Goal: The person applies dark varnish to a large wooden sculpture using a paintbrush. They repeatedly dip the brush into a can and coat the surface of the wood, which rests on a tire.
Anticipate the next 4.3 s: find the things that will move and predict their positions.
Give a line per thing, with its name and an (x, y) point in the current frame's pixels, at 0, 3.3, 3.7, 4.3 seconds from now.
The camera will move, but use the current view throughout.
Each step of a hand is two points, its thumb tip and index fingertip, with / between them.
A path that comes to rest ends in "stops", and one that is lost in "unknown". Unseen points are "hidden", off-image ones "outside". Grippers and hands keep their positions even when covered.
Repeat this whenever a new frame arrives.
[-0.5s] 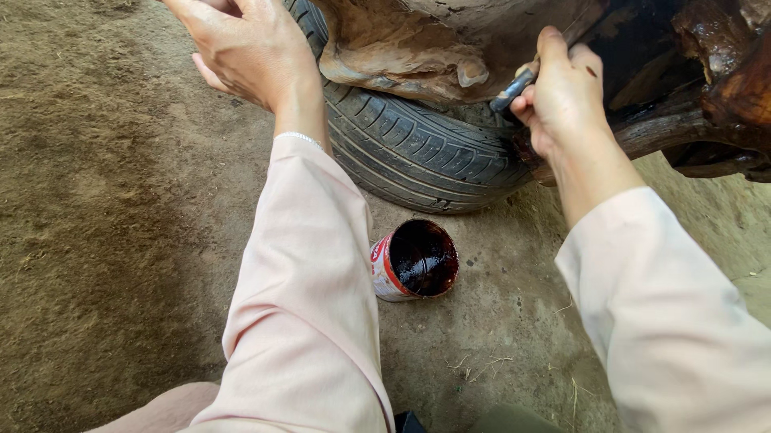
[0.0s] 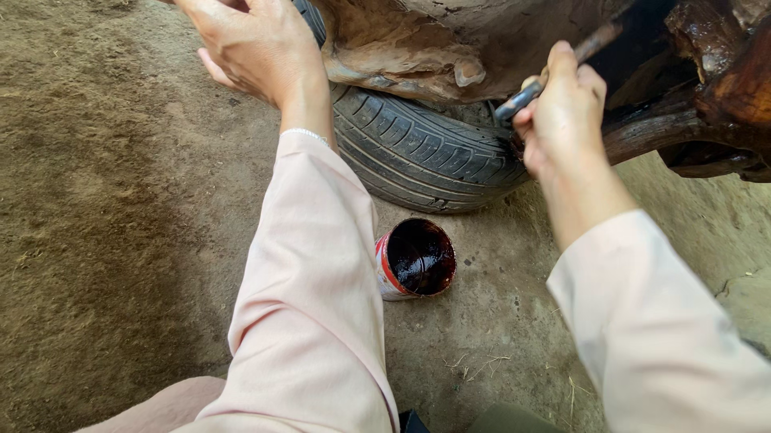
wooden-handled paintbrush: (569, 63) (546, 50) (555, 62) (560, 70)
right hand: (560, 41)/(545, 68) (559, 5)/(564, 20) (578, 31)/(556, 54) (535, 76)/(528, 96)

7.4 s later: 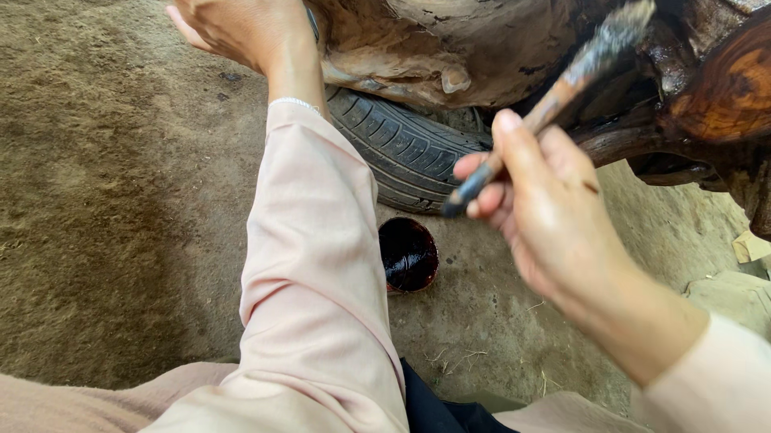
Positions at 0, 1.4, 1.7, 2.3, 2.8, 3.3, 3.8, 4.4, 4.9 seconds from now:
wooden-handled paintbrush: (552, 105) (497, 102) (425, 100) (393, 99) (421, 182) (418, 225) (401, 237) (398, 240) (413, 250)
right hand: (512, 108)/(494, 138) (459, 108)/(457, 113) (418, 123)/(418, 129) (394, 145)/(410, 156) (432, 189)/(448, 193) (434, 225)/(450, 221) (416, 237)/(422, 221) (410, 246)/(407, 221) (425, 262)/(430, 241)

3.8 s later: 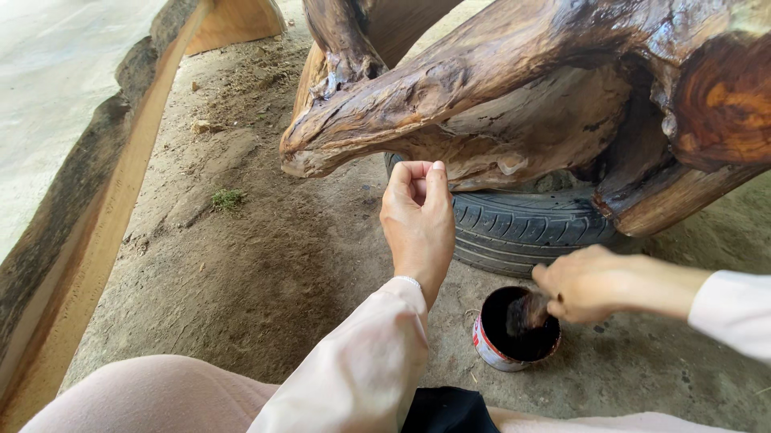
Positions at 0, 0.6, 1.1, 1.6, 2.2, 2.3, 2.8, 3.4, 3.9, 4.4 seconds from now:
wooden-handled paintbrush: (537, 306) (540, 309) (553, 318) (569, 317) (601, 183) (581, 158) (435, 187) (404, 183) (357, 161) (339, 183)
left hand: (438, 164)/(438, 178) (432, 170)/(433, 183) (406, 176)/(410, 187) (390, 164)/(396, 172) (331, 127)/(338, 134) (337, 126)/(344, 133) (282, 117)/(292, 123) (229, 89)/(240, 102) (230, 94)/(240, 107) (230, 103)/(240, 115)
right hand: (553, 304)/(559, 285) (554, 315)/(546, 287) (571, 331)/(572, 307) (595, 330)/(611, 322) (617, 211)/(606, 255) (581, 187)/(563, 223) (418, 207)/(398, 229) (384, 200)/(366, 211) (339, 187)/(331, 199) (328, 195)/(312, 217)

